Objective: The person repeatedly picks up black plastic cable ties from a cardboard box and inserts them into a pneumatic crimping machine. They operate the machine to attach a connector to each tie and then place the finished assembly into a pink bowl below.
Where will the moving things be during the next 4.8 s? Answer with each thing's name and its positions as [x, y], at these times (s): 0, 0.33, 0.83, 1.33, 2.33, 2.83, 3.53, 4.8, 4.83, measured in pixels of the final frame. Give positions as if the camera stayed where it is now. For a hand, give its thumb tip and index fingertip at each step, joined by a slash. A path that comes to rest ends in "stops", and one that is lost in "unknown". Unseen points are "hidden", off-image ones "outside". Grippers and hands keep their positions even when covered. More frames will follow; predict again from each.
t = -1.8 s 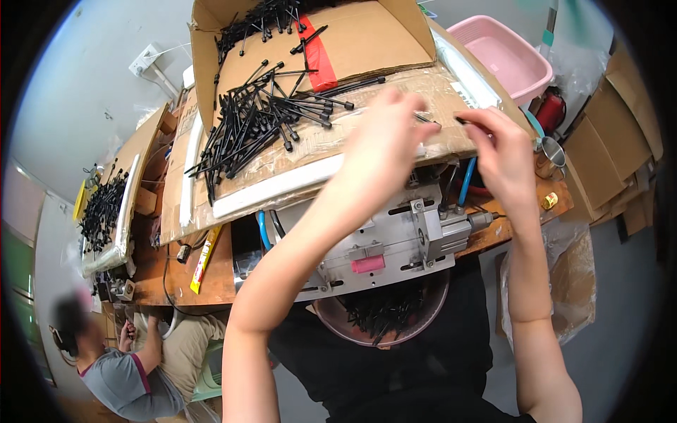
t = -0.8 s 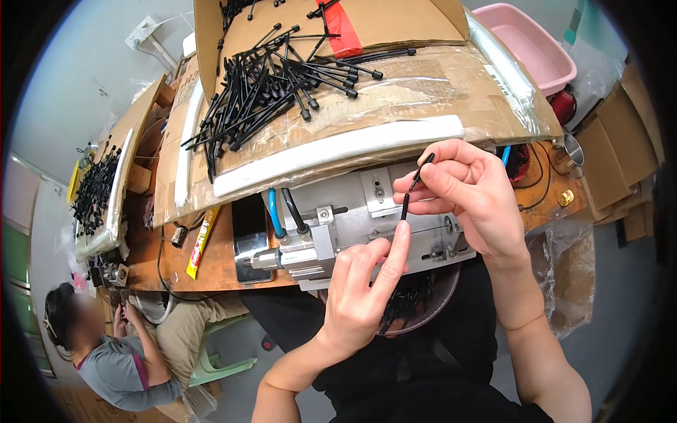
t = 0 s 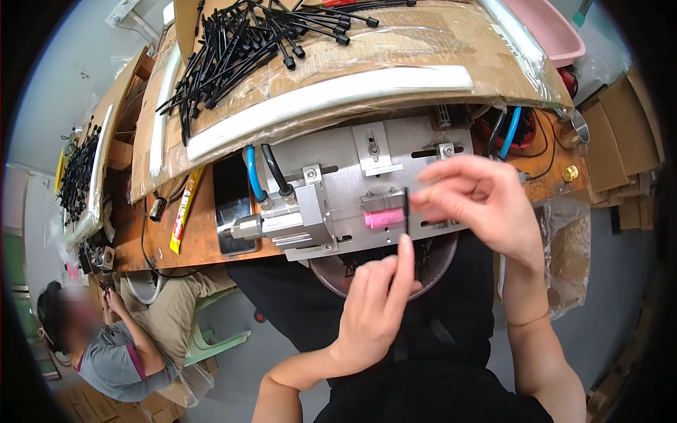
black plastic tie: [406, 211] [384, 194] [388, 210] hidden hidden hidden hidden hidden hidden
black plastic tie: hidden hidden hidden [370, 25] outside [524, 33] [410, 210] [445, 223] [446, 224]
black plastic tie: hidden hidden hidden [311, 41] [333, 74] [375, 194] [388, 211] hidden hidden
black plastic tie: hidden hidden hidden hidden [333, 58] [333, 58] hidden [373, 199] [380, 196]
left hand: [407, 283]/[409, 238] [394, 251]/[387, 211] [344, 172]/[349, 115] [284, 55]/[286, 41] [293, 109]/[312, 76] [382, 259]/[384, 215] [353, 78]/[345, 48] [378, 267]/[378, 221] [381, 266]/[384, 220]
right hand: [437, 189]/[424, 180] [470, 185]/[458, 182] [401, 48]/[410, 47] [403, 29]/[408, 23] [484, 4]/outside [559, 60]/[529, 40] [403, 267]/[409, 222] [424, 270]/[438, 292] [434, 270]/[445, 293]

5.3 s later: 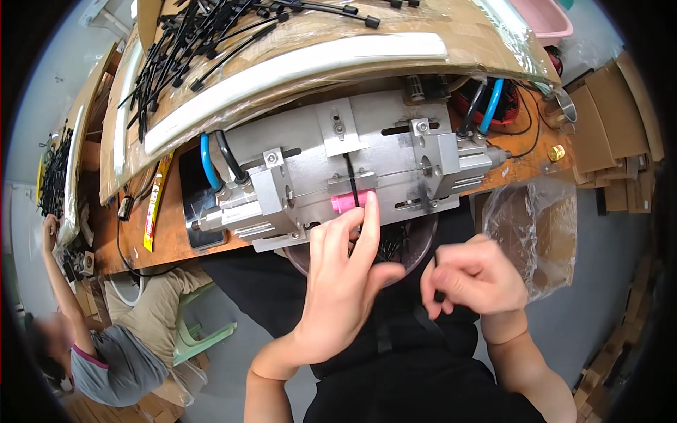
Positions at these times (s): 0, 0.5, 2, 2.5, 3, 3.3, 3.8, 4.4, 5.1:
black plastic tie: [428, 211] [386, 338] hidden hidden hidden hidden hidden hidden hidden
black plastic tie: [233, 56] [233, 56] [233, 56] [233, 56] [250, 48] [245, 69] [355, 176] [358, 195] hidden
black plastic tie: [341, 14] [341, 14] [341, 14] [341, 14] [323, 9] outside [514, 11] [373, 185] hidden
left hand: [396, 259]/[373, 193] [321, 296]/[338, 335] [384, 272]/[391, 250] [401, 298]/[402, 280] [203, 95]/[210, 80] [215, 128]/[232, 67] [357, 247]/[359, 202] [322, 86]/[302, 43] [361, 252]/[346, 204]
right hand: [425, 272]/[430, 298] [385, 359]/[348, 338] [497, 96]/[490, 81] [506, 104]/[507, 98] [365, 19]/[384, 15] outside [558, 52]/[528, 26] [379, 252]/[379, 209] [392, 240]/[404, 189]

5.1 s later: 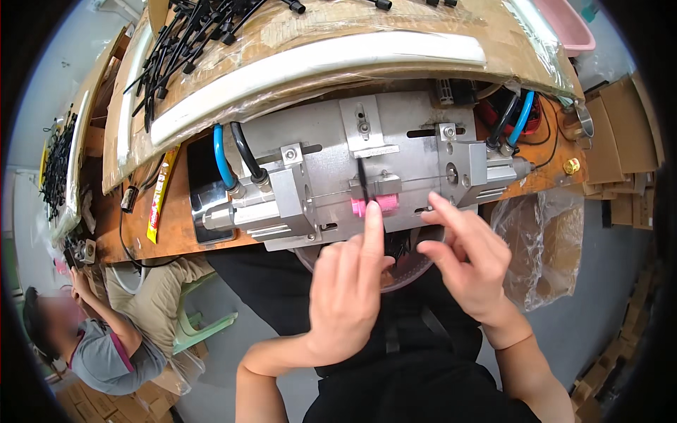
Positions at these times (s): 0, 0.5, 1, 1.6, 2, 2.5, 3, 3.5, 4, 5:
black plastic tie: [363, 182] [373, 171] hidden hidden hidden hidden hidden hidden hidden hidden
black plastic tie: hidden hidden [299, 41] outside [371, 181] [378, 178] hidden hidden hidden hidden
black plastic tie: hidden outside outside outside [532, 12] [554, 98] [384, 195] hidden hidden hidden
black plastic tie: hidden hidden hidden hidden [280, 54] [280, 54] [328, 119] [369, 180] [377, 228] hidden
black plastic tie: hidden hidden hidden [412, 10] [412, 10] [412, 10] [412, 10] [413, 6] [444, 234] hidden
left hand: [381, 255]/[372, 207] [373, 241]/[388, 176] [294, 57]/[300, 34] outside [369, 260]/[377, 209] [372, 256]/[384, 201] [315, 34]/[323, 12] [378, 254]/[374, 207] [369, 187]/[374, 121] [376, 253]/[384, 197]
right hand: [414, 246]/[432, 195] [459, 203]/[469, 160] [439, 2]/outside outside [576, 39]/[541, 17] [521, 186]/[537, 151] [384, 248]/[385, 203] [446, 10]/outside [430, 248]/[433, 210] [388, 6]/[382, 2]

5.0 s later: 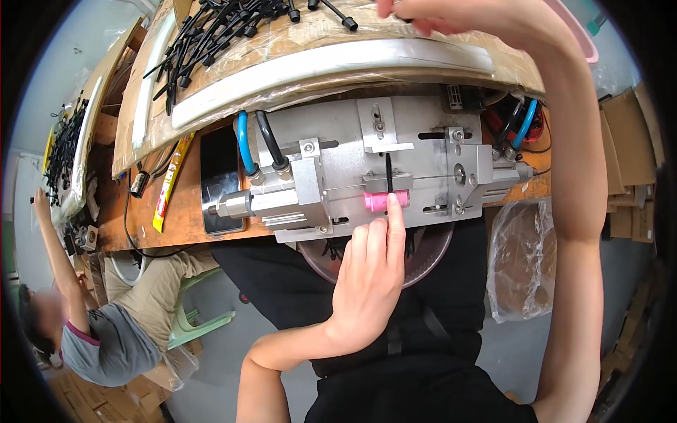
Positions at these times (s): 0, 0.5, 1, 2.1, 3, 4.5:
black plastic tie: [389, 174] [395, 208] hidden hidden hidden hidden
black plastic tie: [402, 18] [411, 191] [387, 193] hidden hidden hidden
black plastic tie: hidden hidden hidden [383, 0] [605, 64] hidden
left hand: [380, 250]/[391, 194] [362, 27]/[351, 9] [363, 239]/[372, 163] [315, 57]/[320, 38] [391, 247]/[396, 194] [372, 252]/[392, 199]
right hand: [403, 16]/[396, 12] [408, 252]/[412, 213] [401, 252]/[408, 199] [421, 5]/outside [623, 158]/[599, 102] [422, 1]/outside

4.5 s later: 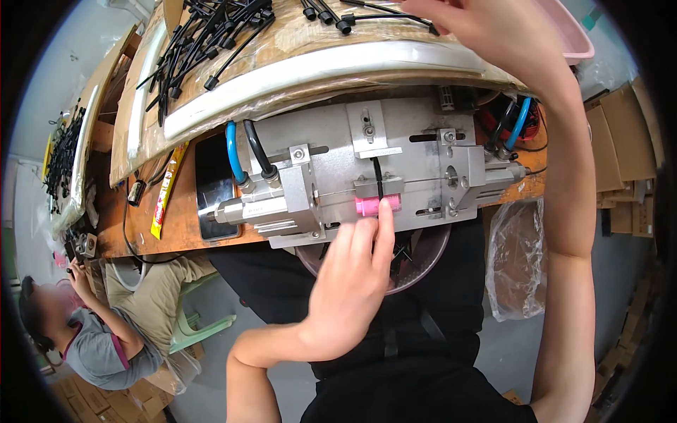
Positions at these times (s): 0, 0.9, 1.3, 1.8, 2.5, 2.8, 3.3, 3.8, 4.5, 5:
black plastic tie: [391, 17] [549, 41] [453, 234] [383, 199] [380, 198] hidden hidden hidden hidden hidden
black plastic tie: hidden hidden hidden hidden [307, 49] [379, 184] [389, 194] hidden hidden hidden
black plastic tie: hidden [398, 19] [398, 19] [398, 19] [408, 3] [520, 27] [421, 188] [383, 222] hidden hidden
black plastic tie: hidden hidden hidden hidden [319, 11] [319, 11] [319, 11] [347, 88] [382, 176] hidden
black plastic tie: hidden hidden hidden [437, 6] [437, 6] [437, 6] [437, 6] [453, 27] [486, 83] [384, 195]
left hand: [367, 255]/[386, 202] [371, 257]/[381, 202] [378, 226]/[388, 164] [338, 32]/[329, 7] [314, 115]/[318, 88] [371, 262]/[385, 210] [356, 89]/[375, 40] [351, 193]/[362, 147] [383, 257]/[384, 194] [367, 271]/[363, 212]
right hand: outside [587, 101]/[563, 61] [436, 251]/[445, 212] [384, 253]/[381, 210] [453, 10]/[448, 2] [545, 71]/[525, 49] [408, 255]/[421, 207] [413, 227]/[411, 185] [495, 192]/[505, 142] [380, 247]/[382, 207]

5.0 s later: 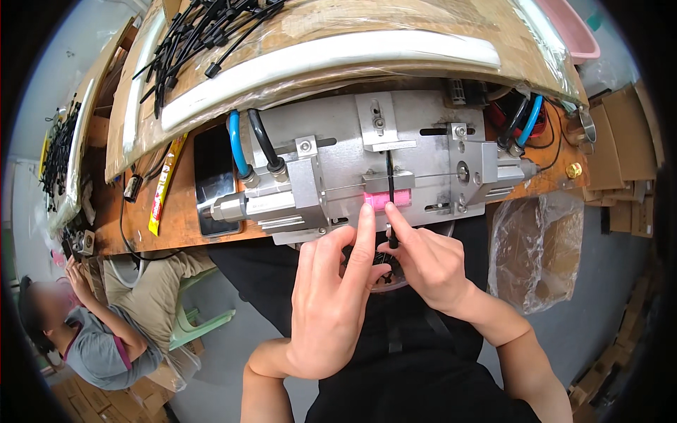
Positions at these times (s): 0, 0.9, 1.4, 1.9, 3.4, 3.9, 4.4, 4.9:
black plastic tie: [390, 190] [390, 284] [394, 320] hidden hidden hidden hidden hidden
bunch of black plastic ties: [194, 37] [194, 37] [194, 37] [194, 37] [194, 37] outside outside outside
black plastic tie: hidden hidden hidden hidden hidden hidden [274, 27] [323, 50]
left hand: [376, 269]/[373, 209] [357, 275]/[381, 218] [408, 332]/[432, 358] [105, 251]/[137, 273] [127, 100]/[135, 78] [161, 57]/[163, 32] [241, 22]/outside [320, 54]/[312, 39]
right hand: [387, 243]/[390, 202] [381, 355]/[371, 344] [402, 373]/[404, 368] [406, 407]/[407, 395] [198, 22]/outside [292, 27]/[266, 15] [455, 4]/outside outside

